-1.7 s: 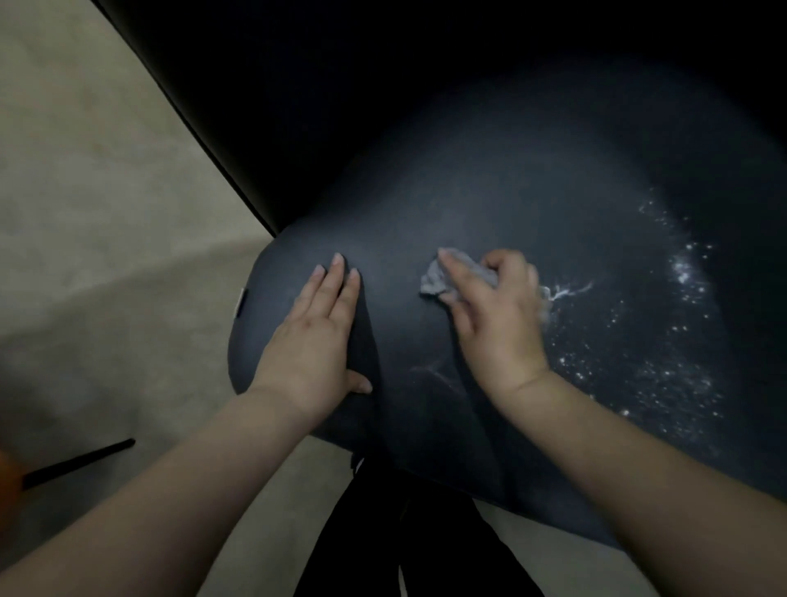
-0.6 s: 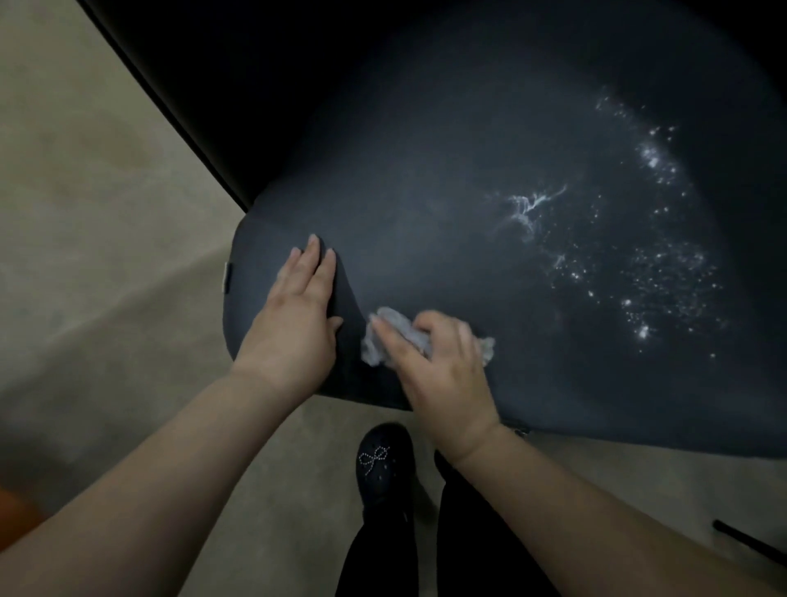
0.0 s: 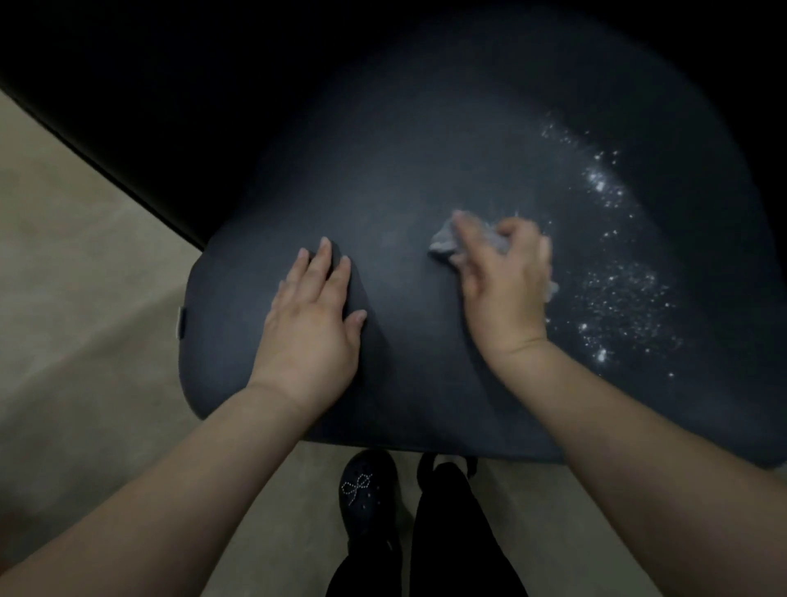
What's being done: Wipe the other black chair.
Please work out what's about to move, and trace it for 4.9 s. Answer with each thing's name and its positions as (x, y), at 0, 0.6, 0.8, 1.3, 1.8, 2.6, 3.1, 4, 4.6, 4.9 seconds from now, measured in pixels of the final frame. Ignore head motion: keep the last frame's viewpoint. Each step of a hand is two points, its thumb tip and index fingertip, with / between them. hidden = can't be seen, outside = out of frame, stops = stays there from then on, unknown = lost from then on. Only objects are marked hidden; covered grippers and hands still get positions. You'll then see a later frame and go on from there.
small gray cleaning cloth: (480, 243) (520, 234) (491, 193) (553, 133) (558, 110) (567, 138) (624, 157) (556, 228) (557, 234) (560, 227)
left hand: (360, 304)/(340, 246) (387, 243)/(367, 195) (426, 224)/(410, 167) (470, 212)/(462, 103) (469, 234)/(474, 112) (473, 233)/(477, 108) (471, 233)/(473, 110) (475, 247)/(483, 185) (544, 203)/(537, 203) (541, 202)/(546, 189)
right hand: (465, 259)/(458, 216) (502, 256)/(506, 207) (481, 214)/(472, 168) (533, 151)/(532, 103) (543, 125)/(540, 76) (553, 158)/(548, 111) (606, 177)/(613, 130) (540, 235)/(556, 189) (542, 247)/(576, 187) (569, 216)/(578, 189)

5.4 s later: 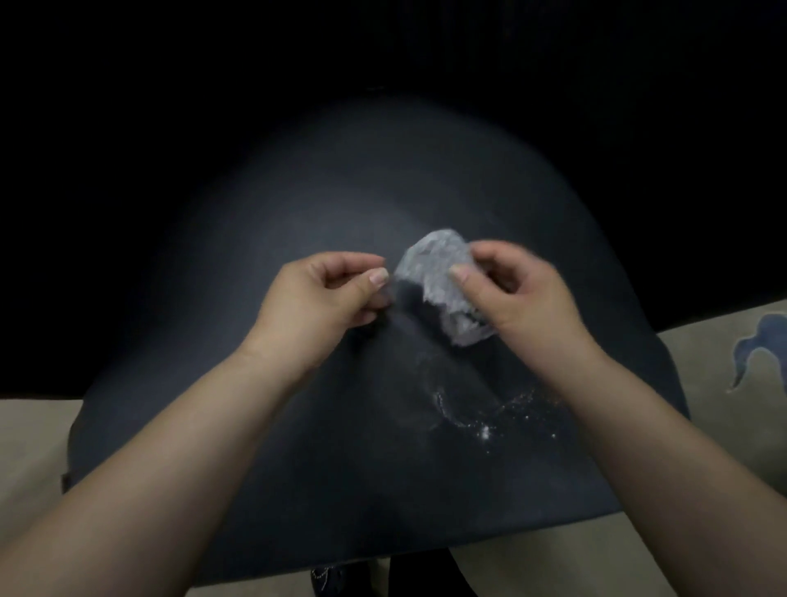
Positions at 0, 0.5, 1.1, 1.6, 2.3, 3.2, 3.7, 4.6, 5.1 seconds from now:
small gray cleaning cloth: (446, 281) (484, 261) (479, 264) (474, 289) (404, 214) (420, 244) (428, 305) (386, 394) (436, 442)
left hand: (380, 273)/(384, 265) (390, 287)/(388, 254) (375, 276)/(370, 237) (372, 304)/(370, 260) (317, 370)/(316, 324) (259, 368)/(251, 323) (318, 407)/(311, 352) (287, 445)/(286, 391) (341, 455)/(333, 400)
right hand: (450, 273)/(455, 254) (476, 282)/(480, 258) (468, 288)/(470, 245) (468, 317)/(463, 276) (394, 228)/(396, 188) (416, 264)/(410, 231) (419, 329)/(415, 290) (379, 416)/(369, 376) (437, 460)/(427, 423)

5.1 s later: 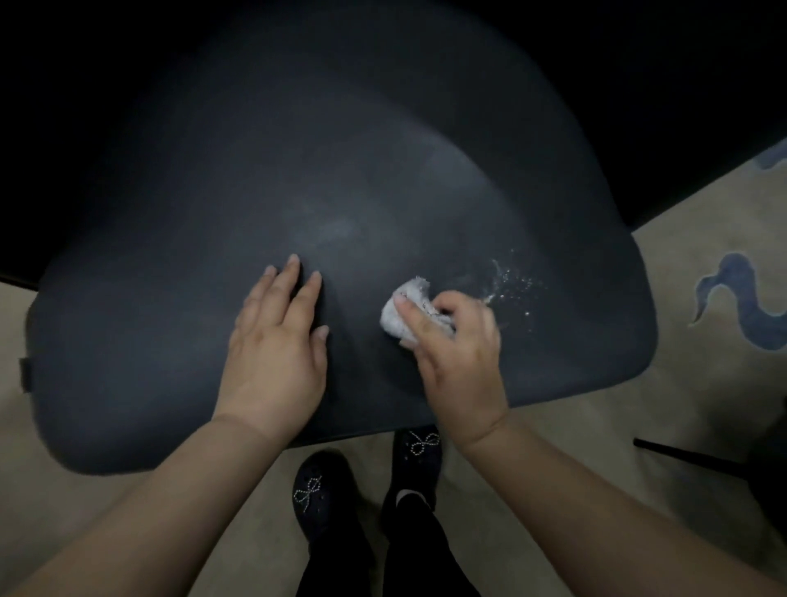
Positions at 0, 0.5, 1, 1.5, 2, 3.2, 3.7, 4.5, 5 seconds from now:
small gray cleaning cloth: (414, 313) (502, 271) (535, 284) (513, 289) (487, 271) (372, 134) (321, 82) outside outside
left hand: (319, 326)/(311, 275) (378, 293)/(372, 246) (395, 309)/(383, 242) (343, 316)/(342, 263) (320, 319)/(321, 268) (243, 232)/(172, 174) (244, 283)/(170, 168) (263, 230)/(194, 113) (267, 231)/(205, 124)
right hand: (415, 331)/(406, 294) (494, 291)/(494, 250) (518, 306)/(529, 267) (489, 305)/(516, 269) (467, 289)/(489, 247) (373, 156)/(361, 118) (323, 106)/(309, 68) (354, 7)/outside outside

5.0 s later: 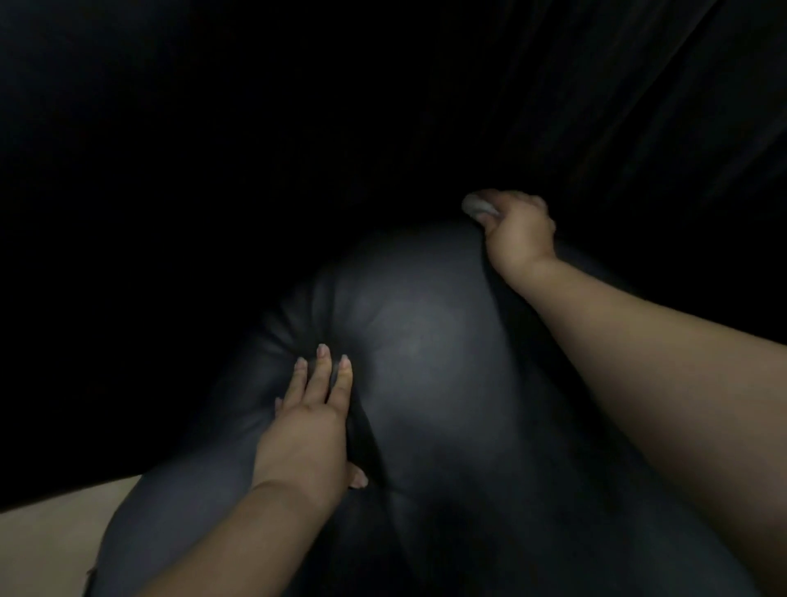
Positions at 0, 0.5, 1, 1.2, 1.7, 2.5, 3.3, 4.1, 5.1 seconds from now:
small gray cleaning cloth: (480, 207) (479, 210) (395, 273) (430, 248) (289, 292) (216, 591) outside hidden hidden
left hand: (369, 467)/(341, 345) (368, 469)/(341, 345) (368, 468)/(342, 344) (367, 468)/(337, 344) (273, 525)/(240, 449) outside/(122, 544) outside unknown
right hand: (483, 211)/(479, 195) (483, 208)/(476, 195) (403, 283)/(388, 260) (436, 256)/(431, 231) (298, 290)/(289, 261) outside outside unknown

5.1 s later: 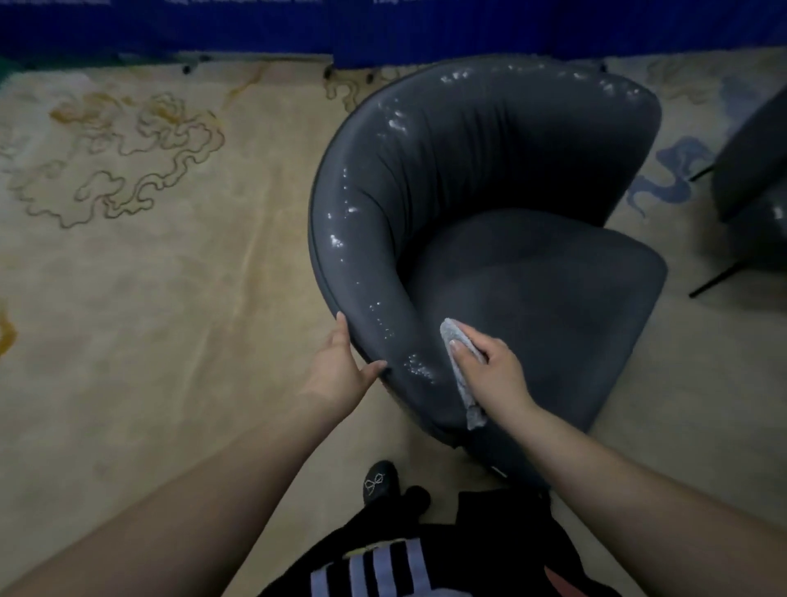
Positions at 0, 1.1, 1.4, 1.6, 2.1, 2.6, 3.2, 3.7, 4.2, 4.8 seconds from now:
small gray cleaning cloth: (462, 367) (433, 368) (421, 352) (402, 330) (369, 287) (369, 267) (367, 244) (343, 238) (339, 240) (336, 215)
left hand: (385, 361)/(336, 308) (373, 347)/(330, 288) (367, 345)/(323, 277) (365, 346)/(325, 277) (366, 344)/(324, 281) (360, 328)/(314, 268) (315, 259)/(308, 254) stops
right hand: (456, 343)/(452, 320) (437, 342)/(443, 335) (431, 326)/(438, 331) (404, 311)/(413, 310) (369, 296)/(371, 269) (372, 278)/(368, 251) (366, 253)/(364, 224) (347, 246)/(336, 222) (343, 250)/(326, 237) (336, 216)/(327, 202)

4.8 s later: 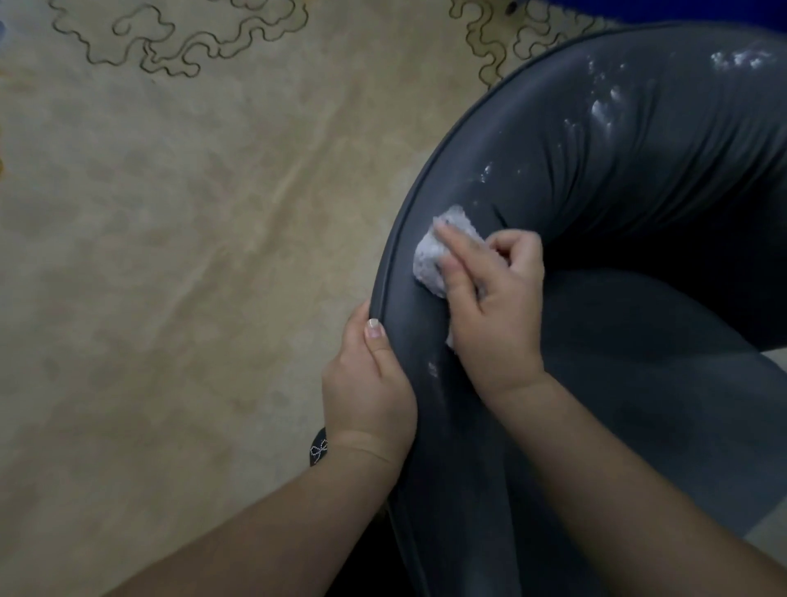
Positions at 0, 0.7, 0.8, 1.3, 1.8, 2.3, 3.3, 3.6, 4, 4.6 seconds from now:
small gray cleaning cloth: (448, 255) (459, 426) (457, 399) (460, 413) (461, 415) (457, 326) (486, 272) (505, 149) (504, 123) (501, 169)
left hand: (370, 322)/(378, 295) (367, 320)/(371, 300) (370, 321)/(371, 297) (370, 317)/(370, 303) (372, 323)/(362, 290) (375, 322)/(366, 286) (426, 166)/(421, 179) (420, 171)/(422, 172) (428, 170)/(427, 162) (427, 174)/(421, 161)
right hand: (447, 256)/(441, 222) (443, 449)/(444, 401) (445, 418)/(447, 372) (442, 429)/(452, 384) (442, 432)/(453, 387) (440, 340)/(453, 301) (472, 281)/(488, 245) (499, 147)/(508, 120) (484, 135)/(499, 102) (483, 174)/(497, 141)

